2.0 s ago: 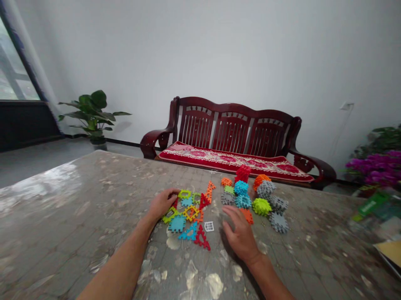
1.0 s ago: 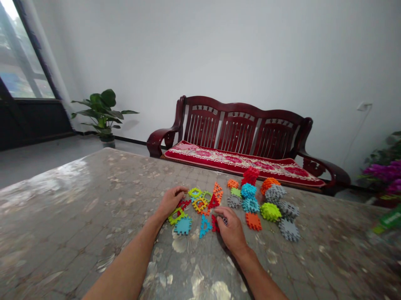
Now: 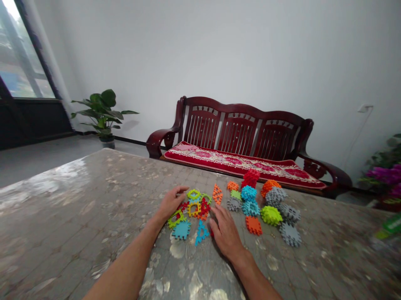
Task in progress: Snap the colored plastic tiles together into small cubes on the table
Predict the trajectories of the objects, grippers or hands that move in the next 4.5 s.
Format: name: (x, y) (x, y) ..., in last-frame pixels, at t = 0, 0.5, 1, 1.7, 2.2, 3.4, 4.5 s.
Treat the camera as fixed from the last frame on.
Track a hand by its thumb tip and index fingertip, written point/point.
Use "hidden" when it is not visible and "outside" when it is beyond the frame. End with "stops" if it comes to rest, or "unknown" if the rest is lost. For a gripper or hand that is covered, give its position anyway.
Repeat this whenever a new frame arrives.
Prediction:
lime green square frame tile: (194, 195) (194, 195) (193, 195) (179, 184) (182, 190) (187, 196) (187, 196)
lime green square frame tile: (175, 218) (175, 218) (175, 218) (175, 218) (175, 218) (176, 219) (193, 204)
left hand: (184, 196)/(188, 190) (188, 202)/(194, 195) (189, 202)/(189, 200) (176, 182)/(179, 186) (179, 185)/(179, 192) (173, 216)/(179, 212) (192, 196)/(194, 191)
right hand: (212, 220)/(210, 208) (207, 224)/(203, 213) (210, 222)/(204, 216) stops

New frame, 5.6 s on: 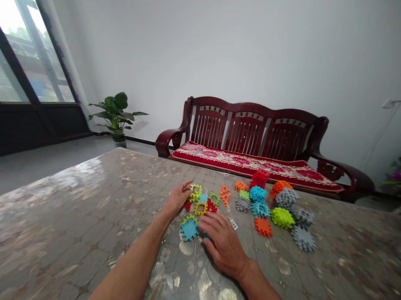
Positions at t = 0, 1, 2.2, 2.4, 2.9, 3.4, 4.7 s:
lime green square frame tile: (194, 196) (205, 197) (216, 210) (217, 211) (230, 208) (279, 207) (282, 213)
blue solid square tile: (190, 230) (190, 230) (190, 230) (190, 230) (190, 230) (190, 230) (198, 230)
left hand: (195, 192)/(194, 181) (204, 196)/(203, 188) (214, 207)/(214, 197) (215, 208)/(216, 199) (202, 189)/(203, 189) (181, 187)/(182, 185) (183, 190)/(185, 187)
right hand: (206, 240)/(197, 224) (217, 222)/(210, 214) (218, 222)/(219, 201) (219, 221)/(219, 202) (232, 217)/(233, 202) (278, 211)/(282, 199) (203, 237)/(200, 219)

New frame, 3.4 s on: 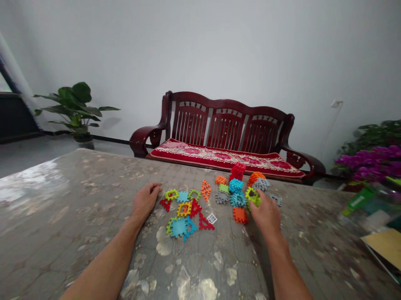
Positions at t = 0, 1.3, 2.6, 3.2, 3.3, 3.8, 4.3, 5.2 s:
lime green square frame tile: (171, 195) (171, 195) (171, 195) (170, 196) (169, 196) (170, 198) (173, 200) (175, 203)
lime green square frame tile: (173, 226) (173, 226) (173, 226) (171, 231) (172, 228) (192, 206) (196, 207) (197, 206)
blue solid square tile: (179, 227) (173, 229) (193, 210) (197, 211) (197, 211) (197, 211) (197, 211) hidden
left hand: (158, 187)/(160, 185) (161, 190)/(164, 187) (166, 191)/(168, 189) (172, 196)/(172, 186) (171, 197)/(172, 186) (168, 197)/(172, 185) (173, 196)/(176, 185) (179, 196)/(179, 189)
right hand: (252, 200)/(255, 189) (182, 235)/(178, 218) (185, 230)/(182, 219) (179, 238)/(177, 219) (182, 234)/(180, 216) (198, 212)/(204, 198) (202, 210)/(208, 195) (202, 215)/(200, 208)

